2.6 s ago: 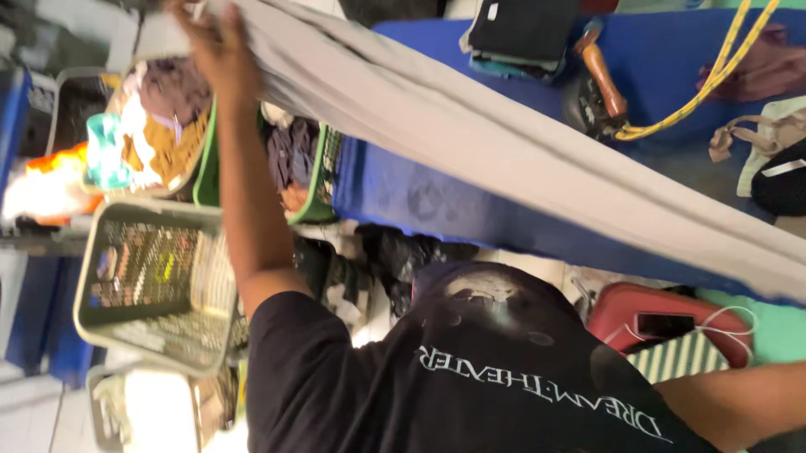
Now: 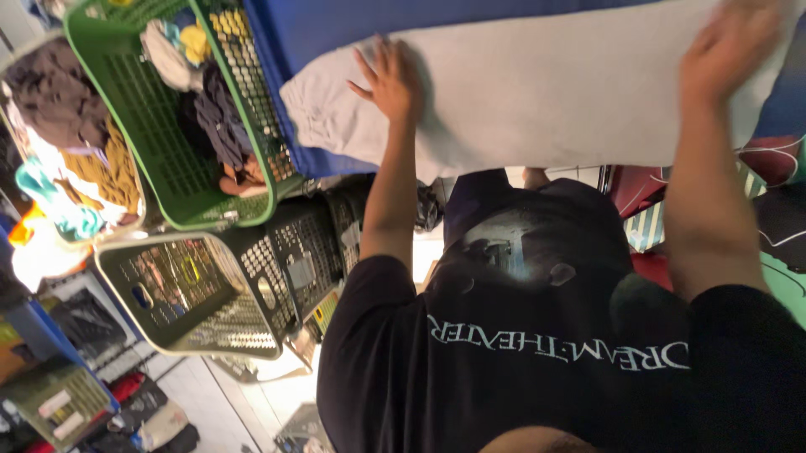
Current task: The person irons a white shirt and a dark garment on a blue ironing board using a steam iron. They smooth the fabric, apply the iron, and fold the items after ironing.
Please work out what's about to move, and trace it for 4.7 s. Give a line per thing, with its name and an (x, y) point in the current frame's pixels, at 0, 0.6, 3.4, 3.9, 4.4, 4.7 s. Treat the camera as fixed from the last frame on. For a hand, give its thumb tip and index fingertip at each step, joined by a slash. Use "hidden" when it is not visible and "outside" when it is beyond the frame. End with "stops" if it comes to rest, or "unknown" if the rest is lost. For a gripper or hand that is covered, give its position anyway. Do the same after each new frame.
light grey garment: (529, 91) (537, 99) (528, 108) (524, 115) (515, 106) (469, 98)
left hand: (407, 48)/(390, 24) (398, 115)/(359, 110) (475, 128)/(481, 104) (568, 136)/(586, 108) (517, 115)/(520, 94) (455, 91)/(483, 90)
right hand: (721, 17)/outside (758, 84)/outside unknown

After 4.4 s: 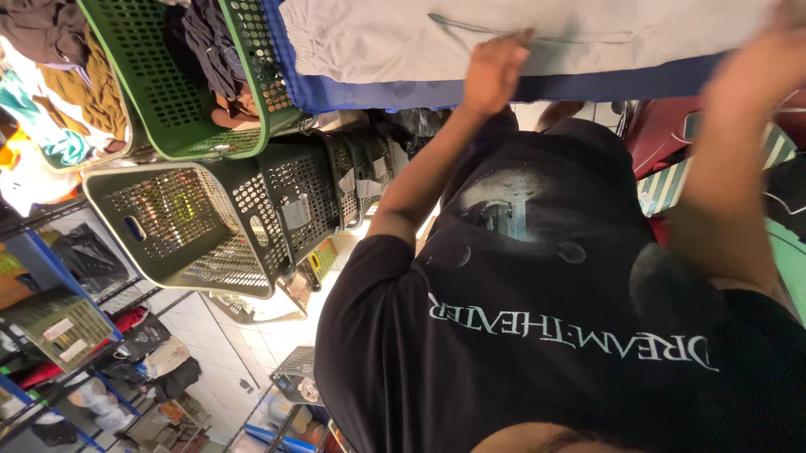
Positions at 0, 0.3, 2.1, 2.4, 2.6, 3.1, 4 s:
light grey garment: (529, 35) (479, 20) (490, 30) (478, 24) (477, 27) (481, 25) (539, 13)
left hand: (529, 41)/(535, 19) (465, 12)/(496, 15) unknown
right hand: (764, 1)/outside (483, 75)/(469, 64) (601, 14)/outside (598, 17)/outside (600, 18)/outside (622, 0)/outside (608, 39)/outside

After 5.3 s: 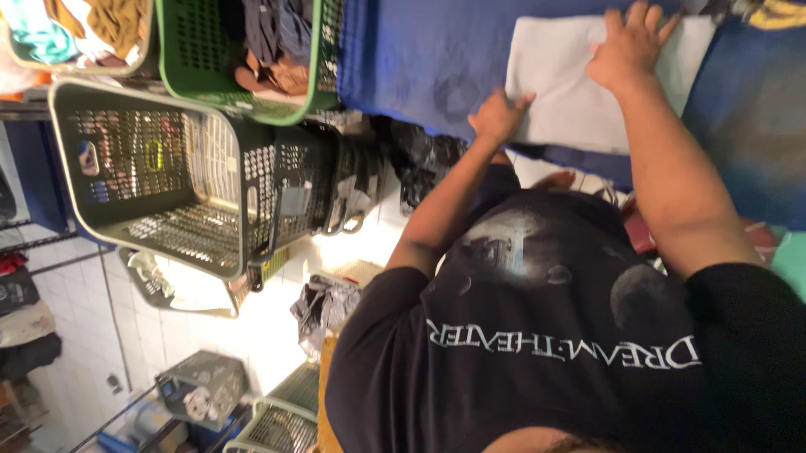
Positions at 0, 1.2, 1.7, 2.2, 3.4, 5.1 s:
light grey garment: (598, 86) (565, 113) (571, 98) (579, 80) (557, 84) (547, 112)

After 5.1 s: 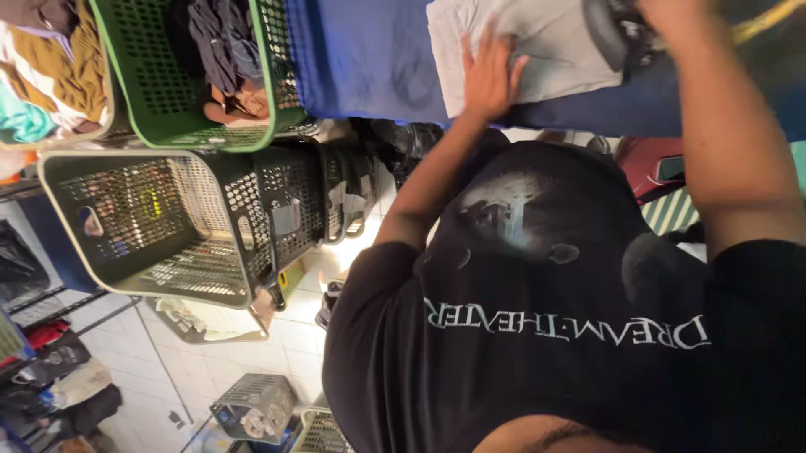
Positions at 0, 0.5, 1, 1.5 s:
light grey garment: (529, 50) (535, 29) (532, 17) (500, 35)
steam iron with wooden handle: hidden (722, 50) (680, 56) (680, 56)
left hand: (524, 53)/(513, 29) (479, 86)/(474, 65) (453, 25)/(415, 40) (427, 72)/(420, 83)

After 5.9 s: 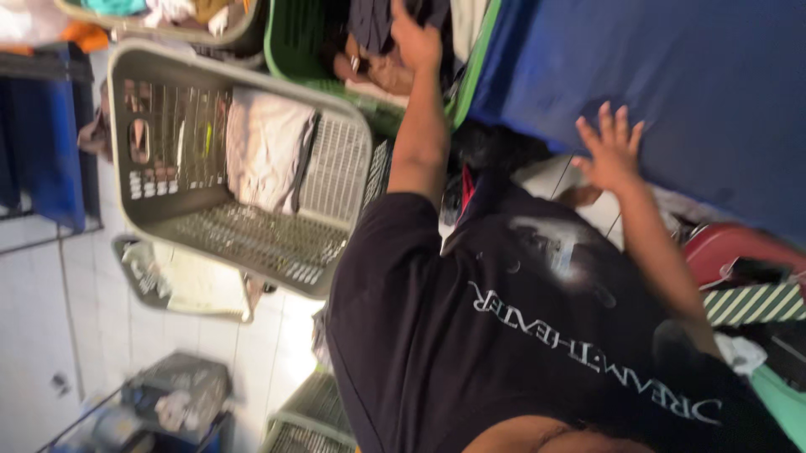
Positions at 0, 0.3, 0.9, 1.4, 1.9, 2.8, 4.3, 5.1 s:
small black garment: hidden hidden hidden hidden (634, 58) (753, 145) (668, 71) (736, 84)
navy pinstriped garment: (393, 20) outside (443, 35) (478, 27) (467, 29) (538, 33) (394, 20) (408, 15)
left hand: outside (463, 1)/(451, 8) (551, 48)/(529, 29) (590, 65)/(603, 42) (532, 50)/(494, 11) (668, 145)/(700, 113) (527, 8)/outside (490, 15)/outside
right hand: (566, 158)/(573, 112) (566, 158)/(574, 108) (574, 159)/(576, 111) (587, 124)/(600, 75) (659, 80)/(686, 47) (790, 118)/outside (699, 116)/(705, 105) (708, 140)/(776, 101)

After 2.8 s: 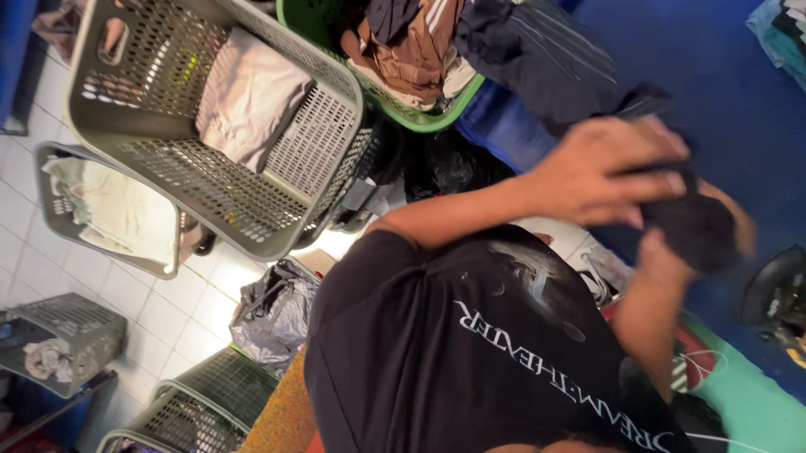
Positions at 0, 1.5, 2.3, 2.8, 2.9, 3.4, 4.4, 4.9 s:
small black garment: (690, 220) (635, 144) (685, 175) (662, 165) (650, 165) (633, 171) outside (800, 214)
navy pinstriped garment: (542, 60) (414, 6) (427, 16) (417, 8) stops
left hand: (625, 197)/(658, 173) (536, 40)/(540, 10) (501, 40)/(504, 22) (568, 91)/(581, 63) (606, 191)/(645, 152) (685, 171)/(716, 143) (793, 177)/outside (767, 118)/(773, 86)
right hand: (722, 208)/(759, 188) (651, 191)/(658, 183) (652, 217)/(711, 199) (665, 179)/(690, 153) (670, 160)/(685, 137) (631, 213)/(708, 170) outside outside

